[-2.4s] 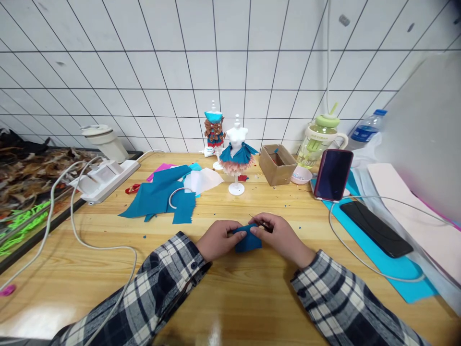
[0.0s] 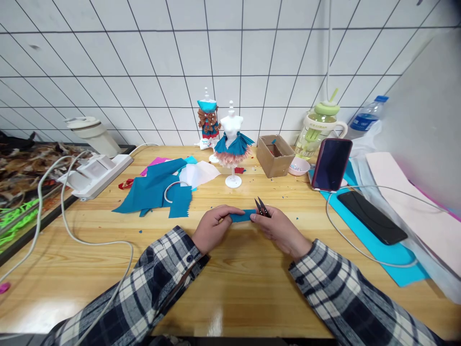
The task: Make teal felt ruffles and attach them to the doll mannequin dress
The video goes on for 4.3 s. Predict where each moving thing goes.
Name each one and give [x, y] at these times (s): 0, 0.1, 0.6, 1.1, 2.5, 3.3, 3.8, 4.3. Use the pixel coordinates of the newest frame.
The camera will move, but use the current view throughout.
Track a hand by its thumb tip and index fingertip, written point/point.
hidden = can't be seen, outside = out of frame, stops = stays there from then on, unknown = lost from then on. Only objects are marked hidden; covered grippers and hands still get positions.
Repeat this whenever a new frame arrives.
small teal felt piece: [243, 215] [243, 215] [243, 221] [239, 218] [231, 190] [231, 193] [235, 195] [235, 195]
black thread snips: [263, 209] [264, 208] [261, 213] [260, 215] [247, 216] [243, 215] stops
left hand: [232, 216]/[243, 211] [233, 210]/[240, 203] [244, 222]/[240, 227] [240, 218]/[233, 224] [235, 192]/[236, 193] [236, 196]/[237, 198] [241, 199]/[239, 205] [241, 199]/[239, 206]
right hand: [250, 215]/[256, 215] [249, 214]/[257, 215] [248, 217]/[249, 219] [246, 223]/[248, 222] [248, 204]/[244, 211] [242, 214]/[240, 219] stops

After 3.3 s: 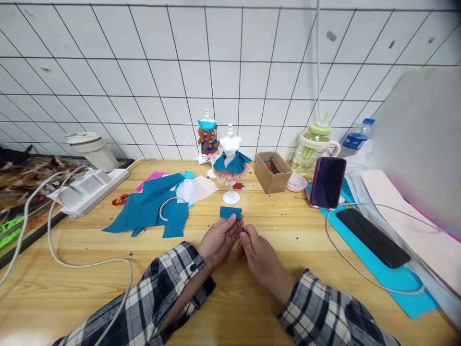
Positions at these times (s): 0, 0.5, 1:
left hand: [235, 215]/[237, 217] [241, 219]/[239, 226] [240, 219]/[238, 227]

